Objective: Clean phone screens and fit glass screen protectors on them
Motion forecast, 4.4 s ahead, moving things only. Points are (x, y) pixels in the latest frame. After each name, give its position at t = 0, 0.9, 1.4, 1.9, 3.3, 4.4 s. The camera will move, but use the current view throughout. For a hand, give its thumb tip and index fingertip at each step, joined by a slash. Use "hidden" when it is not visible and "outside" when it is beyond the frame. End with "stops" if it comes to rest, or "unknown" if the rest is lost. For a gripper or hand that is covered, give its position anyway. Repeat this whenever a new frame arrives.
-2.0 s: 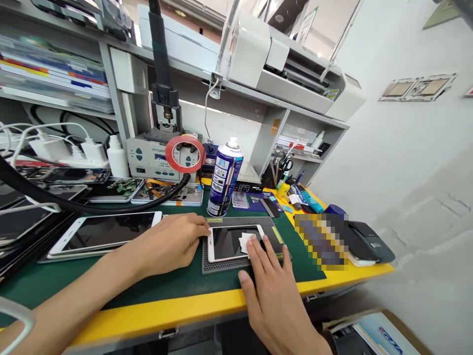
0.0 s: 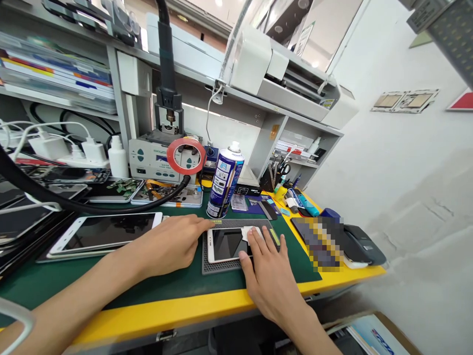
white cleaning wipe: (248, 234) (212, 245) (247, 241) (251, 240) (212, 245) (259, 240)
left hand: (197, 235)/(216, 225) (197, 234)/(214, 225) (196, 235)/(215, 226) (194, 238)/(211, 245) (195, 237)/(204, 246) (195, 238)/(204, 246)
right hand: (242, 253)/(246, 232) (205, 278)/(210, 244) (247, 267)/(246, 240) (251, 266)/(250, 240) (203, 279)/(209, 242) (265, 259)/(259, 243)

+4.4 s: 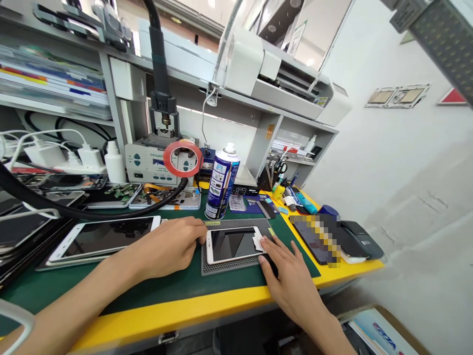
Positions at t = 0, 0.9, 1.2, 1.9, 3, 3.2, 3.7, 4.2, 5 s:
white cleaning wipe: (258, 240) (253, 227) (242, 211) (236, 219) (237, 222) (236, 223) (238, 224) (251, 229) (243, 227)
left hand: (193, 240)/(203, 248) (248, 228)/(247, 221) (246, 215)/(239, 217) (240, 210)/(232, 218) (234, 202)/(229, 212) (233, 204)/(228, 215) (231, 205)/(230, 213) (232, 228)/(234, 219) (241, 219)/(238, 231)
right hand: (264, 258)/(258, 243) (260, 219)/(249, 226) (247, 207)/(238, 212) (244, 217)/(241, 233) (242, 222)/(236, 236) (243, 221)/(236, 237) (240, 218)/(239, 239) (245, 218)/(252, 237) (247, 201)/(244, 227)

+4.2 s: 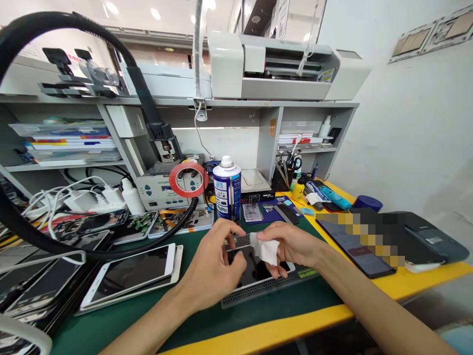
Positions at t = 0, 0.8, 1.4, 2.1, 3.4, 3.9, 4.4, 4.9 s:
white cleaning wipe: (266, 249) (255, 249) (249, 242) (263, 258) (254, 260) (257, 258) (256, 259) (260, 258)
left hand: (244, 252)/(245, 240) (251, 241)/(251, 255) (233, 237)/(232, 248) (253, 243)/(252, 240) (238, 249)/(243, 250) (251, 256)/(248, 267) (254, 245)/(249, 256) (242, 244)/(244, 242)
right hand: (257, 237)/(269, 259) (256, 216)/(258, 247) (261, 233)/(264, 234) (264, 237)/(267, 238) (261, 257)/(263, 258) (257, 254)/(250, 243) (259, 248)/(264, 260) (261, 250)/(257, 261)

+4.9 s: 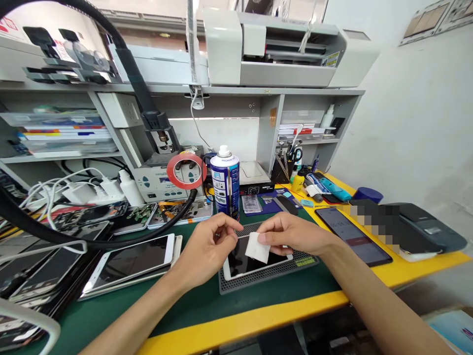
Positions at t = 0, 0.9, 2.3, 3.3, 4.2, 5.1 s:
white cleaning wipe: (258, 248) (250, 241) (269, 239) (249, 260) (219, 249) (287, 252)
left hand: (239, 234)/(242, 232) (248, 232)/(248, 240) (228, 230)/(232, 231) (221, 224)/(228, 225) (216, 220)/(222, 221) (243, 260)/(242, 235)
right hand: (259, 240)/(255, 250) (256, 235)/(256, 244) (273, 277)/(264, 243) (252, 319)/(246, 268) (204, 300)/(219, 251) (289, 290)/(284, 253)

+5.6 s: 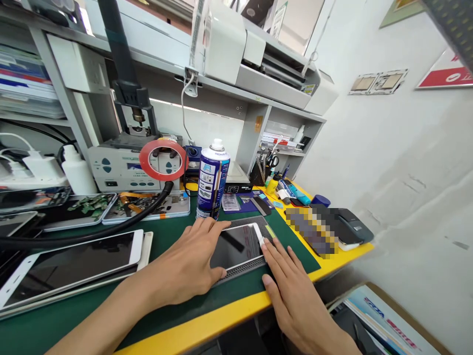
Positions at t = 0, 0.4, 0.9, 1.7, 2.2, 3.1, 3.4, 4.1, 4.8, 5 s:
white cleaning wipe: (266, 246) (266, 247) (267, 248) (279, 236) (276, 237) (271, 239) stops
white smartphone: (235, 248) (235, 248) (235, 248) (235, 248) (238, 245) (240, 247) (235, 238) (234, 236) (234, 238) (234, 240)
left hand: (225, 268)/(232, 225) (222, 263)/(236, 215) (219, 263)/(230, 221) (214, 262)/(230, 221) (213, 260)/(239, 222) (240, 232)/(236, 241) (234, 223)/(229, 231) (231, 223)/(230, 226) stops
right hand: (266, 278)/(259, 247) (268, 281)/(262, 247) (271, 279)/(267, 245) (282, 263)/(283, 232) (254, 236)/(242, 225) (255, 260)/(256, 253) (265, 281)/(250, 270) (261, 282)/(246, 272) (263, 287)/(247, 277) (263, 288)/(246, 279)

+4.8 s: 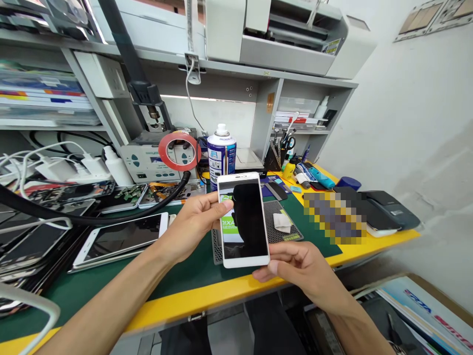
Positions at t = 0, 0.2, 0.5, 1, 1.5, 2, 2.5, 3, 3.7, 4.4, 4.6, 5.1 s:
white smartphone: (243, 220) (244, 222) (244, 223) (243, 225) (243, 223) (233, 209) (241, 215) (244, 221) (243, 221) (247, 221) (243, 219) (235, 214)
left hand: (237, 204)/(239, 209) (237, 203)/(240, 209) (237, 203)/(241, 209) (237, 204)/(245, 202) (235, 199)/(247, 199) (216, 188)/(255, 208) (226, 197)/(258, 212) (237, 205)/(261, 208) (246, 218)/(258, 196) (251, 228)/(258, 196) (248, 229)/(252, 191) (235, 220)/(244, 188)
right hand: (269, 263)/(256, 255) (269, 264)/(255, 256) (269, 268)/(256, 261) (266, 272)/(260, 267) (264, 267)/(257, 263) (260, 231)/(256, 238) (288, 195)/(279, 187) (284, 193)/(276, 188) (262, 189)/(262, 171) (261, 193)/(265, 173) (260, 189)/(265, 165) (251, 263)/(253, 211)

